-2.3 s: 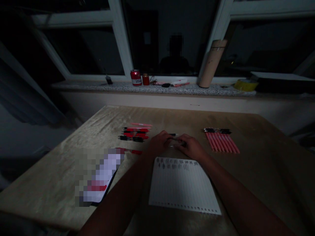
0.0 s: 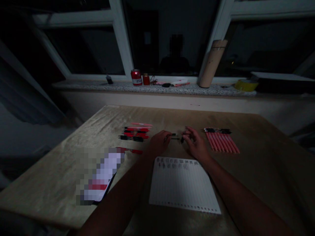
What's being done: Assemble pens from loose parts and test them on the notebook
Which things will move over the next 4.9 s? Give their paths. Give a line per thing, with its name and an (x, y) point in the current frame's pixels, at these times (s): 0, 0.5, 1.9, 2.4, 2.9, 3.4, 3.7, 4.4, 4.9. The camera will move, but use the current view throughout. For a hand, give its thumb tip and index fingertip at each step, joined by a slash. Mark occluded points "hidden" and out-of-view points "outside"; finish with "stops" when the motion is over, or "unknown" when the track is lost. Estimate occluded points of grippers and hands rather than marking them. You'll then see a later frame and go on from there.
black pen barrel with clip: (183, 138) (181, 138) (169, 139) (168, 138) (168, 139) (169, 138) (170, 137) (172, 142) (168, 137)
thin black ink refill: (174, 138) (175, 138) (177, 137) (176, 137) (175, 137) (175, 135) (175, 133) (185, 126) (171, 125)
left hand: (171, 137)/(172, 136) (173, 140)/(173, 136) (173, 142)/(172, 141) (172, 141)/(172, 139) (174, 140)/(173, 139) (174, 140)/(174, 139) (174, 140)/(174, 139) (175, 145)/(176, 144) (171, 140)/(171, 136)
right hand: (184, 136)/(185, 128) (184, 138)/(184, 129) (185, 136)/(181, 131) (182, 137)/(182, 133) (181, 139)/(179, 135) (179, 142)/(178, 138) (179, 140)/(177, 135) (181, 133)/(181, 129) (181, 135)/(180, 132)

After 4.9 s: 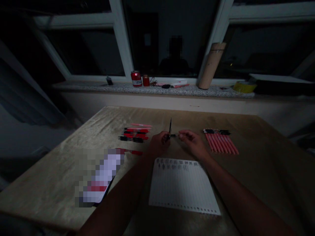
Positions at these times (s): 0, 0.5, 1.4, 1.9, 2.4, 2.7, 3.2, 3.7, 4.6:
black pen barrel with clip: (167, 138) (171, 152) (171, 152) (171, 152) (171, 145) (165, 141) (164, 134) (169, 136) (169, 136)
black pen grip section with tip: (173, 136) (171, 135) (168, 129) stops
thin black ink refill: (170, 127) (176, 142) (176, 142) (176, 142) (177, 137) (166, 129) (166, 124) (174, 127) (174, 128)
left hand: (170, 141)/(171, 137) (169, 140)/(170, 136) (140, 153)/(142, 152) (163, 145)/(162, 143) (173, 145)/(171, 145) (168, 139)/(167, 139) (167, 136)/(167, 135) (173, 138)/(174, 137) (172, 138)/(174, 137)
right hand: (180, 136)/(179, 133) (177, 139)/(177, 138) (183, 140)/(181, 140) (182, 140)/(180, 140) (183, 139)/(181, 140) (178, 138)/(176, 138) (171, 135)/(171, 137) (180, 118)/(179, 117) (178, 118)/(178, 118)

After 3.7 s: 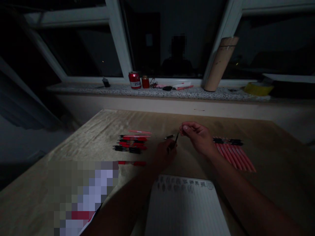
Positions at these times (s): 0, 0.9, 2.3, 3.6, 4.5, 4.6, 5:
black pen grip section with tip: (169, 137) (169, 137) (171, 137) (188, 120) (178, 129) (176, 130) (175, 133)
right hand: (184, 128)/(183, 126) (182, 128)/(181, 127) (176, 143)/(171, 135) (189, 123)/(187, 116) (178, 131)/(177, 126) (177, 132)/(176, 128) (174, 135)/(175, 132)

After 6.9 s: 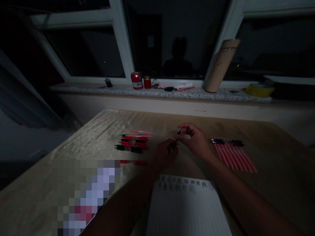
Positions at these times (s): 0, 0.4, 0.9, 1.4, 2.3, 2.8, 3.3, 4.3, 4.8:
black pen barrel with clip: (173, 146) (173, 146) (172, 146) (172, 146) (172, 146) (173, 144) (175, 144) (186, 126) (199, 132)
black pen grip section with tip: (179, 132) (178, 133) (179, 133) (178, 133) (178, 133) (176, 132) (178, 133) (173, 135) (188, 151)
left hand: (176, 148)/(178, 147) (176, 148)/(178, 147) (176, 148)/(177, 147) (176, 148)/(177, 147) (176, 148)/(177, 147) (178, 146)/(178, 147) (180, 146)/(180, 150) (170, 137)/(173, 147) (170, 138)/(172, 148)
right hand: (176, 136)/(178, 128) (178, 136)/(178, 127) (177, 137)/(178, 128) (177, 138)/(178, 128) (176, 137)/(177, 127) (176, 136)/(176, 131) (177, 135)/(179, 134) (186, 129)/(185, 131) (203, 123)/(201, 132)

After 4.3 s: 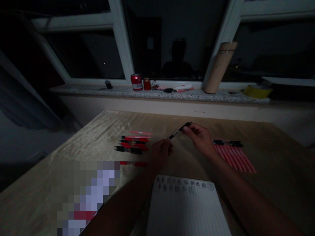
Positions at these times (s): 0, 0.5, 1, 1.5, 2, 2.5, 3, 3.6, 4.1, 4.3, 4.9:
black pen barrel with clip: (185, 127) (198, 133) (201, 135) (201, 135) (201, 135) (201, 135) (201, 135) (201, 134) (208, 139) (227, 155) (233, 181)
black pen grip section with tip: (173, 136) (187, 152) (188, 151) (187, 151) (188, 150) (187, 151) (187, 150) (187, 150) (188, 155) (202, 164) (213, 183)
left hand: (169, 138)/(172, 148) (170, 139)/(172, 150) (170, 140)/(172, 150) (171, 140)/(173, 150) (172, 141)/(173, 151) (172, 141)/(173, 151) (172, 141)/(173, 151) (173, 142)/(173, 151) (190, 159)/(187, 161) (190, 174)/(192, 171) (195, 181)/(192, 180)
right hand: (185, 130)/(184, 132) (202, 124)/(200, 133) (205, 126)/(204, 136) (205, 126)/(205, 135) (205, 126)/(205, 135) (206, 126)/(205, 135) (206, 126)/(205, 135) (206, 125)/(205, 135) (193, 137)/(192, 147) (204, 155)/(204, 165) (200, 181)/(212, 188)

